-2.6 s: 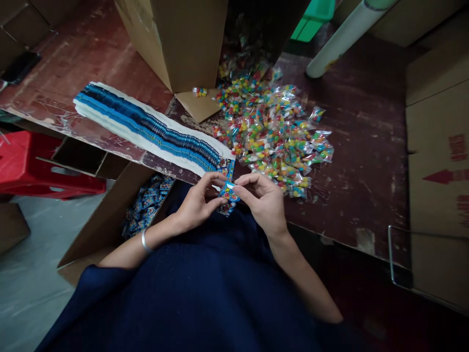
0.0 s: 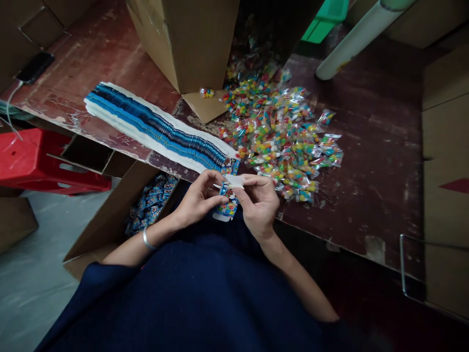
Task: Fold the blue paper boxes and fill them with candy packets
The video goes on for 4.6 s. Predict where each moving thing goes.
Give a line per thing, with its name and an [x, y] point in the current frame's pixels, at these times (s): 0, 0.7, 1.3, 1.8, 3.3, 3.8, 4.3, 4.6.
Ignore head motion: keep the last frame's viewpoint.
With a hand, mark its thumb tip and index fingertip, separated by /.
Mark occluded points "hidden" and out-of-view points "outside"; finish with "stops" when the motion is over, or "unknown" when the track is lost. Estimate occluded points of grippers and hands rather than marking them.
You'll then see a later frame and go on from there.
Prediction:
blue printed paper box: [228, 199] [223, 198] [190, 218] [238, 196] [217, 197] hidden hidden hidden
blue printed paper box: [230, 166] [230, 166] [230, 166] [230, 166] [230, 166] [229, 168] [226, 187] [227, 194]
clear packet of colorful candy: hidden hidden [275, 181] [254, 184] hidden hidden hidden hidden
left hand: [234, 200]/[223, 184] [225, 199]/[228, 181] [188, 218]/[198, 208] [237, 204]/[229, 195] [216, 196]/[219, 182] [204, 184]/[201, 186] [224, 192]/[234, 180] [231, 200]/[234, 195]
right hand: [236, 186]/[243, 183] [228, 182]/[234, 190] [276, 183]/[275, 182] [267, 181]/[265, 182] [229, 187]/[227, 183] [235, 187]/[229, 188] [227, 205]/[233, 176] [233, 197]/[243, 190]

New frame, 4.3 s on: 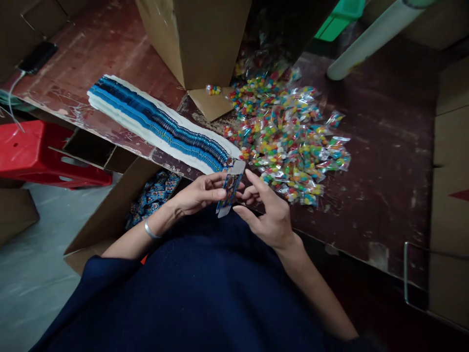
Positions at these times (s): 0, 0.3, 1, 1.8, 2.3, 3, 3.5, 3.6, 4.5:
blue printed paper box: [231, 189] [231, 196] [231, 203] [231, 200] [231, 199] [227, 206] [198, 221] [213, 201] [243, 194]
left hand: [229, 193]/[238, 181] [235, 202]/[238, 197] [236, 202]/[232, 188] [233, 200]/[230, 179] [231, 198]/[235, 180] [235, 201]/[229, 190] [192, 222]/[202, 216] [209, 209]/[212, 205] [244, 198]/[239, 177]
right hand: [231, 206]/[238, 177] [237, 199]/[248, 192] [240, 187]/[244, 195] [238, 181]/[244, 183] [239, 184]/[242, 194] [229, 203]/[233, 193] [265, 186]/[259, 180] [266, 180]/[260, 180] [248, 191]/[249, 181]

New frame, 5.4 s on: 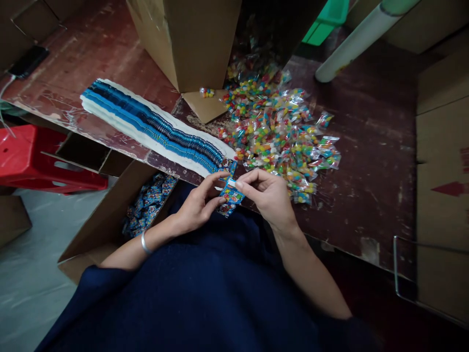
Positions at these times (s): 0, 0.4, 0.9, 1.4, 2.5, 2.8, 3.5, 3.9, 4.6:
blue printed paper box: [230, 198] [200, 194] hidden hidden hidden hidden hidden hidden hidden
blue printed paper box: [228, 167] [228, 167] [227, 169] [220, 189] [225, 200] [223, 199] [220, 207] [197, 222] [236, 189]
left hand: [226, 199]/[230, 175] [198, 193]/[206, 185] [206, 182]/[204, 185] [222, 196]/[231, 182] [235, 202]/[220, 182] [231, 200]/[219, 178] [227, 204]/[218, 191] [196, 221]/[207, 211] [236, 194]/[229, 182]
right hand: [234, 183]/[240, 187] [231, 190]/[230, 179] [231, 188]/[225, 188] [223, 202]/[229, 173] [233, 186]/[240, 183] [229, 185]/[233, 187] [233, 189]/[230, 194] [271, 157]/[270, 160] [245, 180]/[242, 180]

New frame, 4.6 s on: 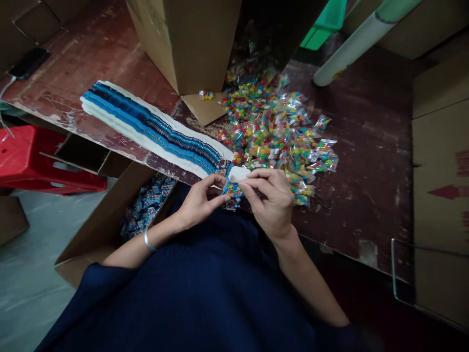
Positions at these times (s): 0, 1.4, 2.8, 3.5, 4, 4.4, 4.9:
blue printed paper box: [234, 192] [224, 202] hidden hidden hidden hidden hidden
blue printed paper box: [224, 168] [224, 168] [218, 207] [224, 192] [223, 201] [221, 202] [219, 204]
left hand: [234, 196]/[227, 184] [225, 202]/[229, 187] [222, 219]/[233, 201] [225, 196]/[224, 184] [222, 199]/[225, 184] [222, 196]/[212, 182] [221, 200]/[221, 181]
right hand: [243, 183]/[240, 183] [230, 185]/[233, 195] [225, 209]/[229, 199] [229, 191]/[239, 173] [230, 190]/[228, 185] [228, 189]/[231, 183] [226, 184]/[233, 192]

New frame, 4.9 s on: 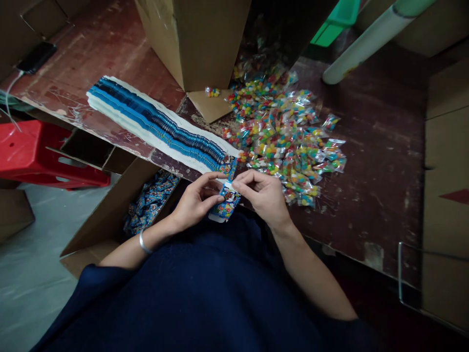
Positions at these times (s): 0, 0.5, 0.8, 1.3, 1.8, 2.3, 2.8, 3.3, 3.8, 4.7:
blue printed paper box: [225, 201] [213, 215] [213, 208] [233, 195] [234, 191] [234, 189] [234, 201] [231, 199] [167, 182] hidden
blue printed paper box: [228, 166] [228, 166] [228, 166] [228, 166] [228, 166] [228, 166] [228, 166] [228, 166] [229, 170] [229, 194]
clear packet of colorful candy: hidden [258, 167] [271, 172] [241, 182] [241, 180] hidden hidden hidden hidden hidden
left hand: [227, 198]/[227, 179] [213, 213]/[214, 198] [208, 210]/[211, 205] [234, 203]/[230, 194] [233, 200]/[230, 189] [234, 197]/[227, 172] [239, 202]/[226, 181] [230, 202]/[234, 178] [171, 184]/[179, 170] [231, 203]/[240, 190]
right hand: [232, 182]/[238, 190] [252, 175]/[249, 168] [263, 162]/[260, 163] [250, 180]/[247, 180] [254, 178]/[253, 182] [238, 189]/[238, 175] [237, 187]/[245, 179] [234, 181]/[238, 187] [224, 188]/[228, 175] [230, 202]/[234, 181]

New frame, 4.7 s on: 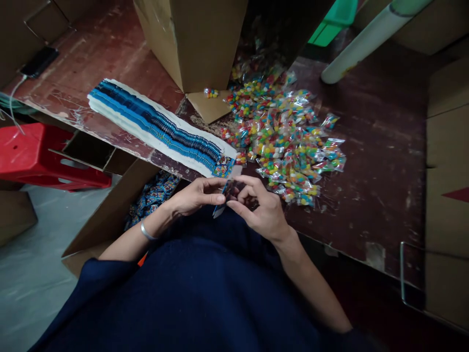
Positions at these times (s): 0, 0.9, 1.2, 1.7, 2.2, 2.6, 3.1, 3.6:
blue printed paper box: [226, 193] [230, 196] [228, 200] [227, 200] [222, 209] [198, 222] [224, 192] [228, 192]
clear packet of colorful candy: hidden hidden hidden [241, 158] [241, 158] [242, 157] [243, 179] hidden
left hand: [229, 202]/[238, 189] [232, 197]/[232, 179] [231, 197]/[226, 187] [226, 197]/[223, 182] [225, 200]/[221, 190] [193, 225]/[206, 212] [222, 196]/[220, 192] [226, 198]/[226, 186]
right hand: [229, 201]/[232, 180] [238, 189]/[238, 180] [237, 186]/[241, 186] [231, 183]/[236, 187] [236, 187]/[233, 189] [242, 160]/[241, 162] [252, 177]/[247, 182] [235, 180]/[238, 186]

